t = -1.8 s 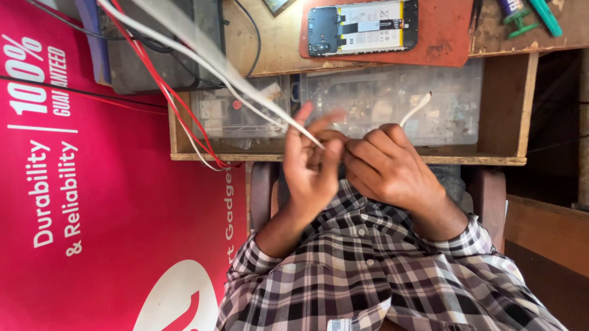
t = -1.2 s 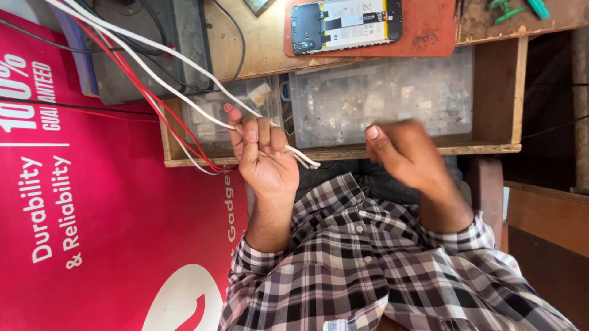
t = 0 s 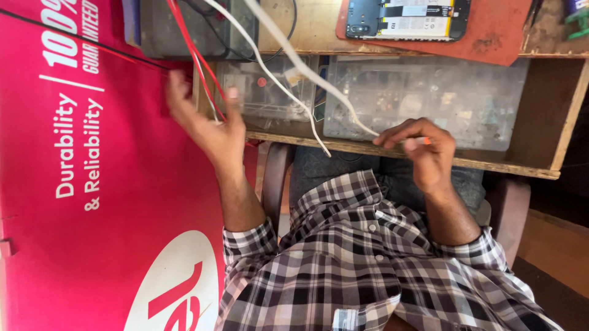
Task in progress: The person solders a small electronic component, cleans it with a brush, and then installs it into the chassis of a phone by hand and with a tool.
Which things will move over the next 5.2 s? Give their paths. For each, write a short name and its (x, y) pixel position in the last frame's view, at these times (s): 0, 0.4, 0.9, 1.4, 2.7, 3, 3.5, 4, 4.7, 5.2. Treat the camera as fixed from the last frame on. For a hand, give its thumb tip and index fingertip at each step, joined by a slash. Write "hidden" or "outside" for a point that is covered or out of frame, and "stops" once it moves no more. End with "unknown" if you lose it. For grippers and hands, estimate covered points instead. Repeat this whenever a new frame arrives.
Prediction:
white charging cable: (308, 72) outside stops
white charging cable: (271, 78) (271, 78) (271, 78) (271, 78) (234, 60) (242, 40) stops
red cable with white plug: (201, 74) (203, 79) (282, 123) (323, 114) (381, 93) (357, 53) (387, 49) (437, 52) (477, 47) (480, 50)
red charging cable: (214, 79) (217, 85) (275, 124) (295, 118) (365, 98) stops
white charging cable: (211, 99) (215, 88) (178, 58) (187, 48) (181, 58) (243, 27) stops
left hand: (222, 92)/(187, 78) (222, 101)/(232, 95) (233, 109)/(218, 88) (229, 102)/(218, 84) (223, 101)/(183, 88) (339, 141)/(348, 136) (459, 61)/(483, 2) (478, 55)/(516, 2) (478, 65)/(519, 5) (475, 66)/(525, 4)
right hand: (405, 137)/(393, 139) (344, 165)/(343, 145) (360, 157)/(353, 140) (460, 147)/(460, 119) outside (524, 30)/(523, 30) (523, 31)/(529, 13) (526, 29)/(540, 11) (529, 36)/(541, 15) (528, 36)/(541, 18)

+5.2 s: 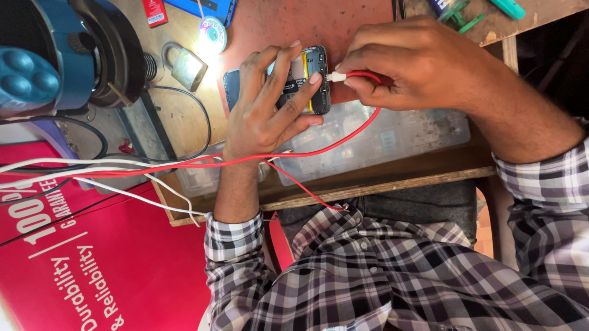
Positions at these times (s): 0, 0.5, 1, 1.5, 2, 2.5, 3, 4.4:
red cable with white plug: (276, 155) (274, 150) (272, 149) (272, 147) (271, 153) (270, 150) (265, 150) (244, 136)
phone with exposed battery: (277, 86) (278, 86) (277, 85) (278, 84) (278, 85) (279, 86) (281, 86) (300, 63)
left hand: (325, 127)/(319, 76) (330, 122)/(325, 76) (330, 119)/(324, 73) (331, 118)/(323, 74) (331, 119)/(324, 75) (329, 118)/(326, 75) (329, 115)/(321, 76) (352, 92)/(341, 66)

